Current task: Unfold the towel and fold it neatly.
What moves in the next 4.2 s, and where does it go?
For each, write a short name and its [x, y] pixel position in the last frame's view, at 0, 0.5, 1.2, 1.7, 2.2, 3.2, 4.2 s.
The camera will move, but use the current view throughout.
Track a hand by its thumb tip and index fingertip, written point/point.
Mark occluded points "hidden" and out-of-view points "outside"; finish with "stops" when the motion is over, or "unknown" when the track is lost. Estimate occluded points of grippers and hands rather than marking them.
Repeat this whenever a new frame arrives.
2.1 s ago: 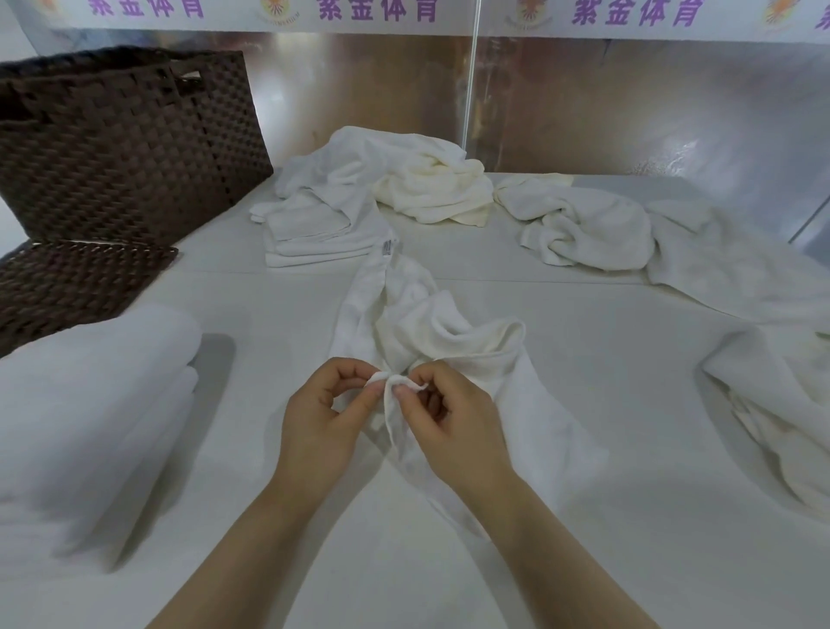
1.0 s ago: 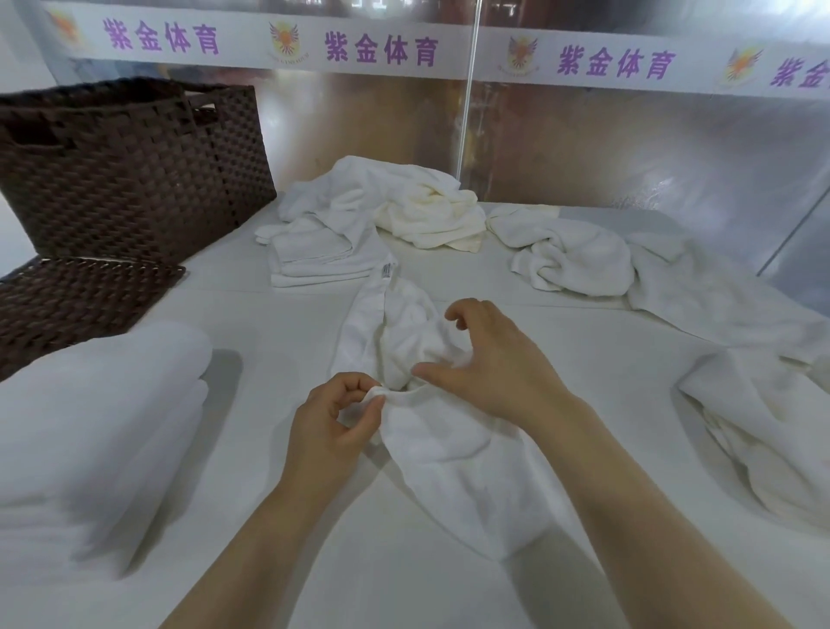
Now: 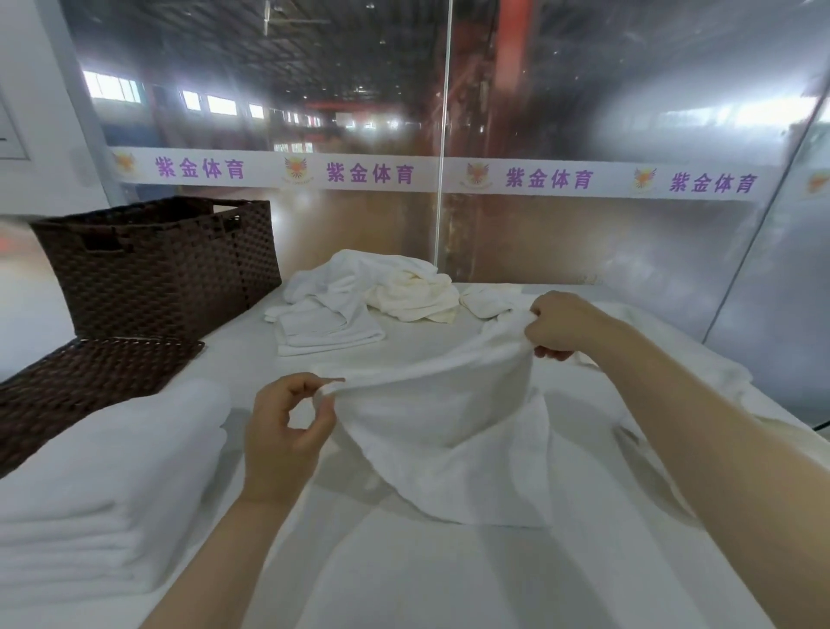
white towel: [447, 421] [421, 471] [409, 468] [413, 469] [413, 466] [421, 350] [373, 365]
left hand: [326, 395]/[329, 380] [336, 484]/[341, 465] [333, 534]/[330, 531] [330, 529]/[330, 526] [331, 524]/[331, 522] [259, 155]/[275, 157] [309, 140]/[329, 151]
right hand: [542, 332]/[534, 334] [528, 447]/[498, 430] [521, 454]/[506, 432] [517, 409]/[512, 413] [535, 445]/[512, 455] [574, 183]/[604, 200] [468, 160]/[477, 183]

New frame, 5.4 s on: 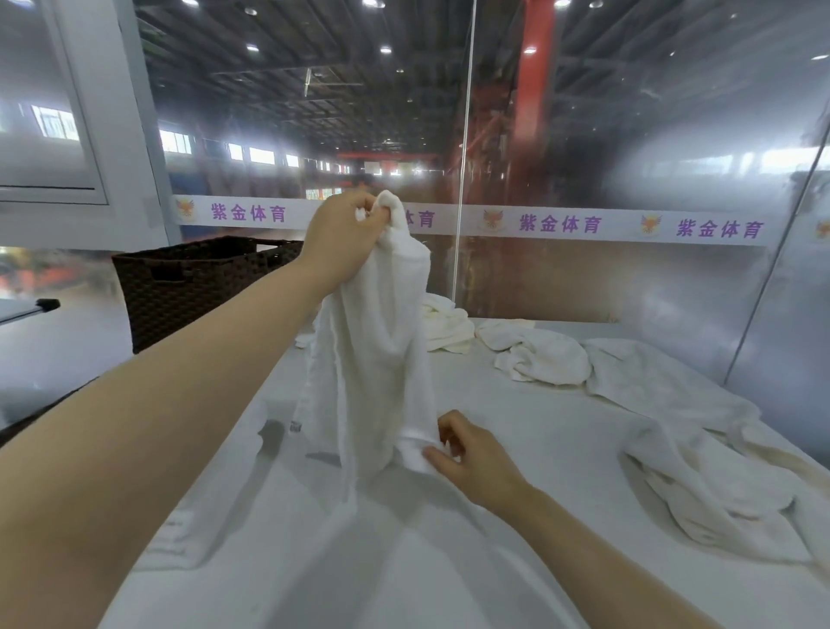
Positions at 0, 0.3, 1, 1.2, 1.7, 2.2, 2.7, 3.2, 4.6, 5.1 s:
white towel: [372, 350] [372, 388] [369, 377] [382, 378] [384, 390] [408, 379] [427, 385] [421, 350] [424, 289] [427, 396]
left hand: [382, 200]/[384, 218] [323, 230]/[327, 244] [406, 231]/[400, 250] [421, 241]/[417, 257] [400, 241]/[396, 253] [305, 233]/[312, 225] [299, 221]/[304, 218] [306, 226]/[307, 223] [298, 209]/[305, 207] [299, 224]/[313, 218]
right hand: [427, 449]/[443, 444] [492, 438]/[507, 446] [490, 355]/[478, 345] [454, 263]/[454, 267] [480, 271]/[462, 283] [548, 287]/[576, 298] [532, 188]/[538, 227] [543, 207]/[584, 237] [551, 218]/[560, 216] [539, 230]/[551, 226]

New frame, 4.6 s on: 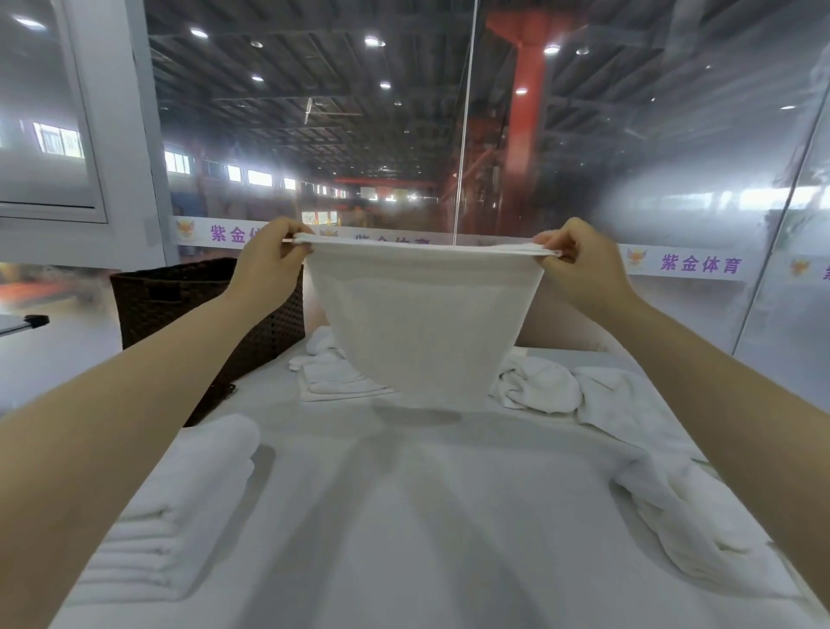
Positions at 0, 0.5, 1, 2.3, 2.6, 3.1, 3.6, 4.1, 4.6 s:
white towel: [421, 318] [422, 424] [422, 446] [434, 469] [436, 469] [434, 467] [432, 469] stops
left hand: [303, 239]/[310, 237] [303, 252]/[316, 247] [330, 365]/[340, 360] [358, 518]/[350, 509] [371, 526]/[368, 506] [344, 523]/[361, 509] [337, 523]/[358, 502] [342, 495]/[349, 500] [344, 497]/[352, 499]
right hand: [542, 254]/[552, 254] [532, 265]/[543, 262] [504, 374]/[510, 376] [535, 501]/[536, 495] [527, 511]/[525, 491] [544, 500]/[546, 490] [542, 504]/[515, 490] [515, 510]/[518, 496] [532, 497]/[519, 491]

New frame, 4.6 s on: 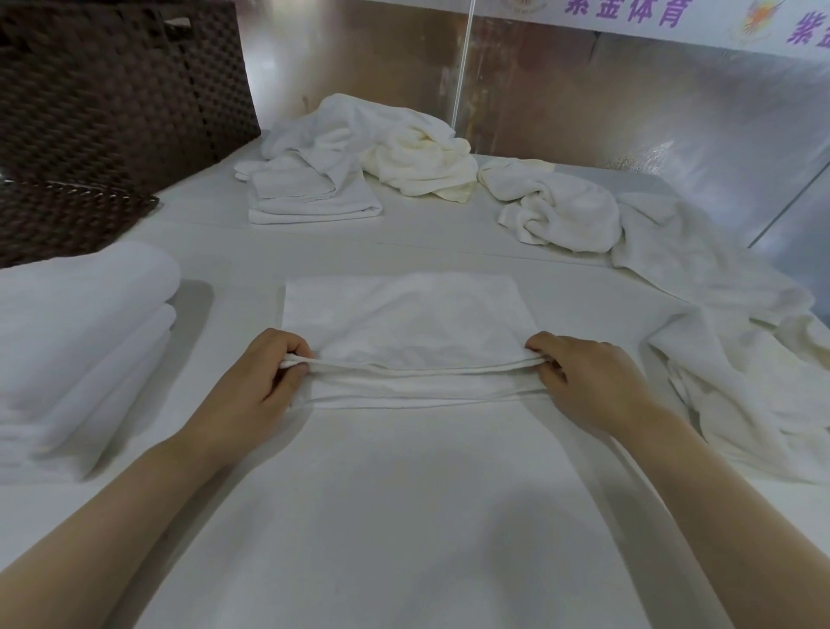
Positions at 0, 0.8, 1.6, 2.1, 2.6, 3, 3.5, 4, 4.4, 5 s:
white towel: [412, 337] [420, 351] [423, 350] [419, 353] [421, 355] [423, 351] [418, 354] [403, 335] [375, 316] [338, 338]
left hand: [298, 361]/[309, 366] [289, 389]/[288, 395] [364, 316]/[360, 303] [354, 331]/[341, 291] [378, 368]/[378, 317] [446, 375]/[441, 346] [568, 416]/[561, 399] [488, 351]/[496, 336] [324, 327]/[321, 308] [262, 356]/[261, 344]
right hand: [547, 363]/[532, 354] [558, 408]/[575, 415] [496, 313]/[492, 287] [493, 326]/[512, 301] [473, 370]/[483, 326] [535, 309]/[544, 295] [516, 308]/[528, 302] [500, 234]/[503, 231] [361, 202]/[377, 215] [321, 266]/[324, 261]

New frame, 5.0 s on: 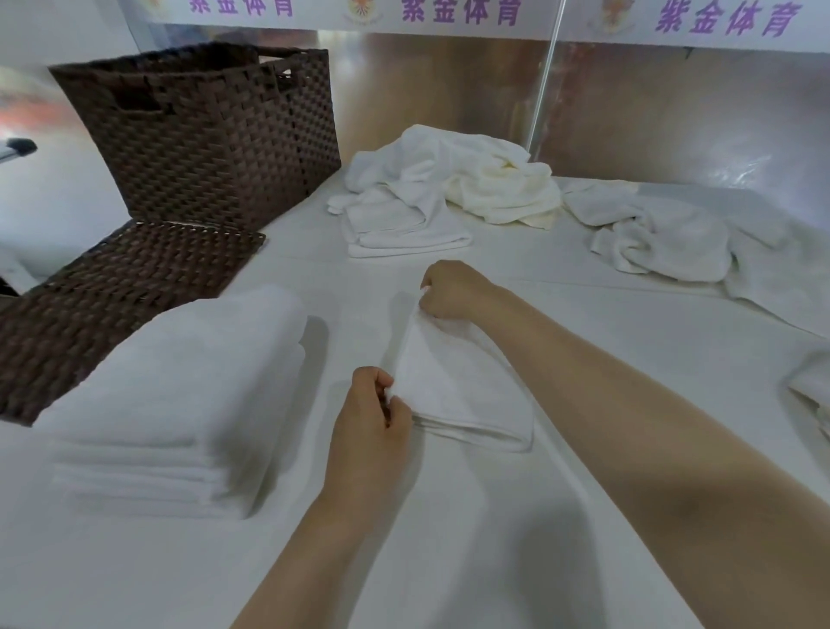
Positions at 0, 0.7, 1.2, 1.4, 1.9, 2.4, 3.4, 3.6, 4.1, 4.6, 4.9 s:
white towel: [460, 380] [473, 372] [462, 376] [466, 390] [479, 413] [472, 366] [179, 346] [181, 334] [204, 344] stops
left hand: [393, 399]/[395, 389] [464, 344]/[450, 306] [444, 307]/[458, 296] [446, 314]/[461, 313] [484, 344]/[460, 327] [455, 314]/[442, 285] [60, 436]/[100, 373] [55, 388]/[110, 334] [68, 328]/[125, 330] [215, 327]/[219, 299] [286, 277]/[290, 256]
right hand: [431, 304]/[429, 297] [482, 334]/[491, 304] [510, 328]/[509, 308] [520, 343]/[519, 328] [527, 352]/[514, 331] [514, 312]/[497, 291] [225, 403]/[178, 371] [250, 369]/[191, 336] [221, 307]/[180, 305] [237, 328]/[263, 298] [373, 313]/[387, 287]

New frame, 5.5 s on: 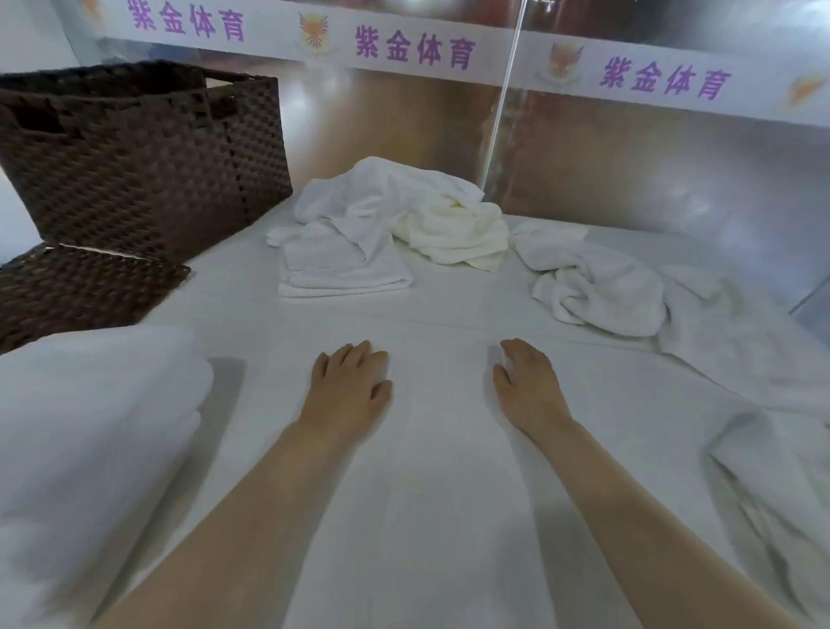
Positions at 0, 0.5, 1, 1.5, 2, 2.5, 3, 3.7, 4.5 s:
white towel: [340, 258] [340, 258] [352, 270] [409, 372] [415, 437] [410, 425] [414, 445] [422, 447] [446, 298]
left hand: [384, 380]/[382, 361] [378, 380]/[381, 356] [374, 382]/[367, 343] [389, 438]/[394, 426] [363, 429]/[372, 423] [415, 359]/[406, 317] [385, 375]/[388, 370] [384, 475]/[406, 386] [415, 198]/[422, 190]
right hand: [501, 370]/[504, 348] [421, 306]/[417, 274] [410, 305]/[408, 303] [458, 451]/[472, 465] [481, 436]/[425, 420] [431, 368]/[455, 339] [484, 391]/[445, 370] [520, 481]/[477, 448] [537, 216]/[543, 223]

